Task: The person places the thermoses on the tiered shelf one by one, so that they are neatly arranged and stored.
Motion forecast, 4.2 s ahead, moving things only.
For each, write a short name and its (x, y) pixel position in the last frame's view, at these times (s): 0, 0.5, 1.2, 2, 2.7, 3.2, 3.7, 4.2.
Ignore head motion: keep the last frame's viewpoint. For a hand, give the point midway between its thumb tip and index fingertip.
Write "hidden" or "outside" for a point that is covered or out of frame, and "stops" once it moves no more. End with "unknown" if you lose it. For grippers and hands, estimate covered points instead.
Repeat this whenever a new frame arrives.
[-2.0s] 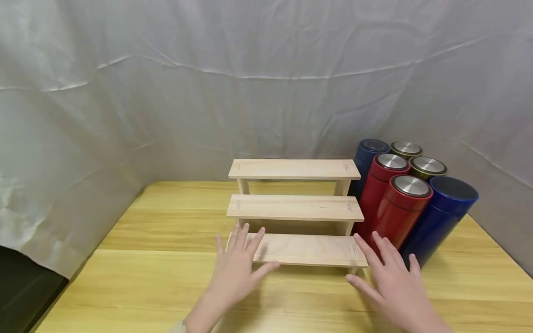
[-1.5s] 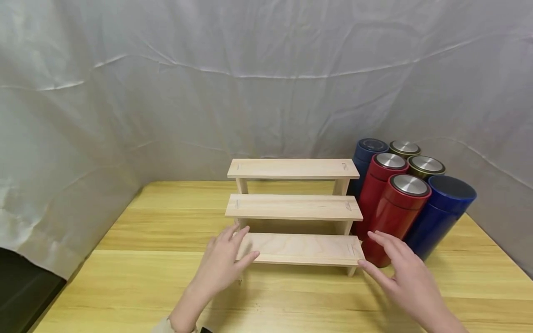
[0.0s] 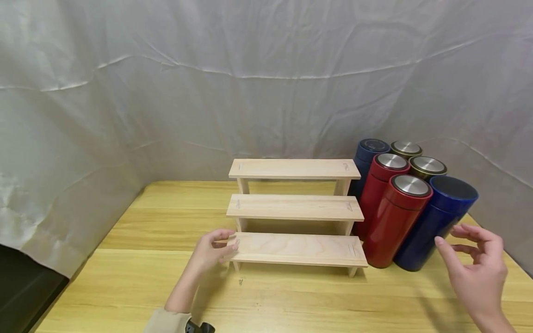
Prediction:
glossy blue thermos: (436, 222) (436, 222) (436, 223) (439, 229) (443, 232) (432, 228) (410, 224) (388, 214)
right hand: (452, 231) (458, 229) (443, 221) (446, 224) (450, 226) (441, 225) (419, 218) (395, 210)

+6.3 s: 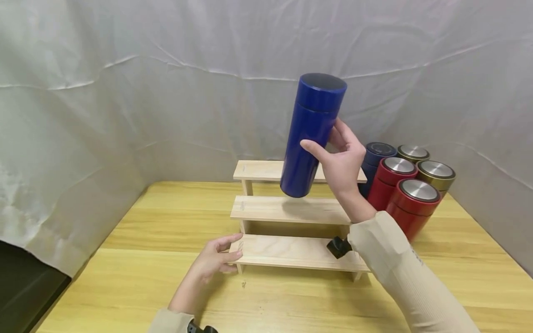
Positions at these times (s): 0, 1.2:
glossy blue thermos: (311, 134) (298, 123)
right hand: (316, 127) (304, 115)

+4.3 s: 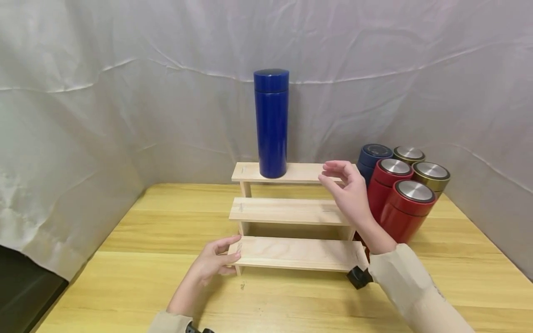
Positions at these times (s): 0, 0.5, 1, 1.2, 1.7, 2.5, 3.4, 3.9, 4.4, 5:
glossy red thermos: (402, 220) (402, 220) (402, 220) (402, 220) (402, 220) (402, 220) (402, 228) (404, 229) (411, 230) (433, 216)
right hand: (325, 170) (338, 187) (354, 209) (365, 217) (393, 232) (428, 235) (405, 225) (406, 227) (411, 225) (425, 207)

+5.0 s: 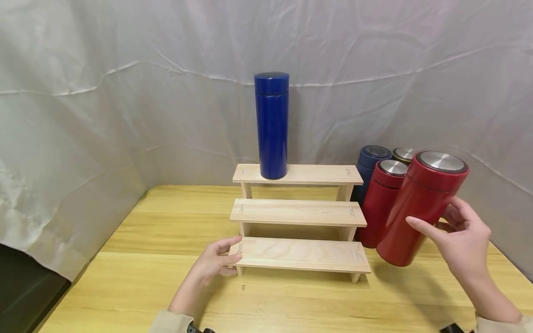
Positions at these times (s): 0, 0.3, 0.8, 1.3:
glossy red thermos: (421, 209) (422, 196) (410, 180) (396, 162)
right hand: (423, 208) (424, 196) (416, 178) (399, 160)

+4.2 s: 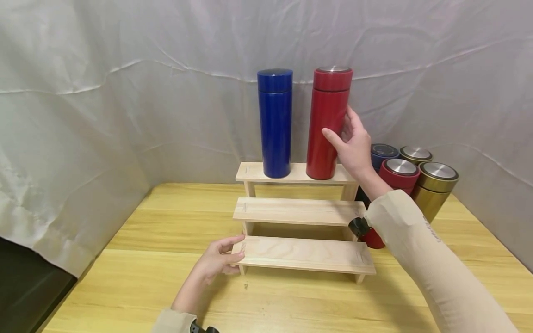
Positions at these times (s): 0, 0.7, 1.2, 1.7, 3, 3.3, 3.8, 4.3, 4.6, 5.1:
gold thermos: (430, 196) (430, 196) (430, 196) (430, 196) (430, 196) (430, 196) (430, 196) (430, 196) (430, 196) (434, 207)
right hand: (335, 116) (344, 129) (358, 146) (371, 168) (411, 197) (427, 201) (451, 195) (448, 197) (439, 200) (426, 202)

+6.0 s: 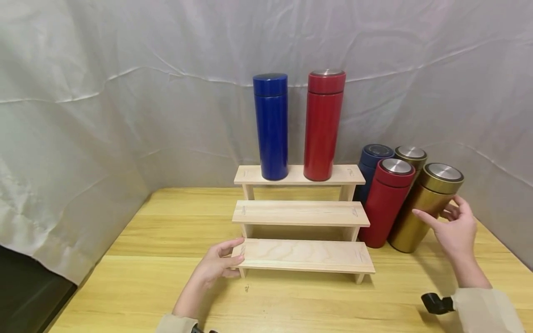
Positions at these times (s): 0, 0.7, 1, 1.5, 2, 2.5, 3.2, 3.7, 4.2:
gold thermos: (426, 207) (435, 215) (439, 218) (442, 218) (438, 215) (428, 206) (398, 189) (367, 184) (349, 181)
right hand: (434, 204) (441, 211) (446, 213) (447, 211) (443, 210) (435, 199) (406, 183) (375, 176) (356, 172)

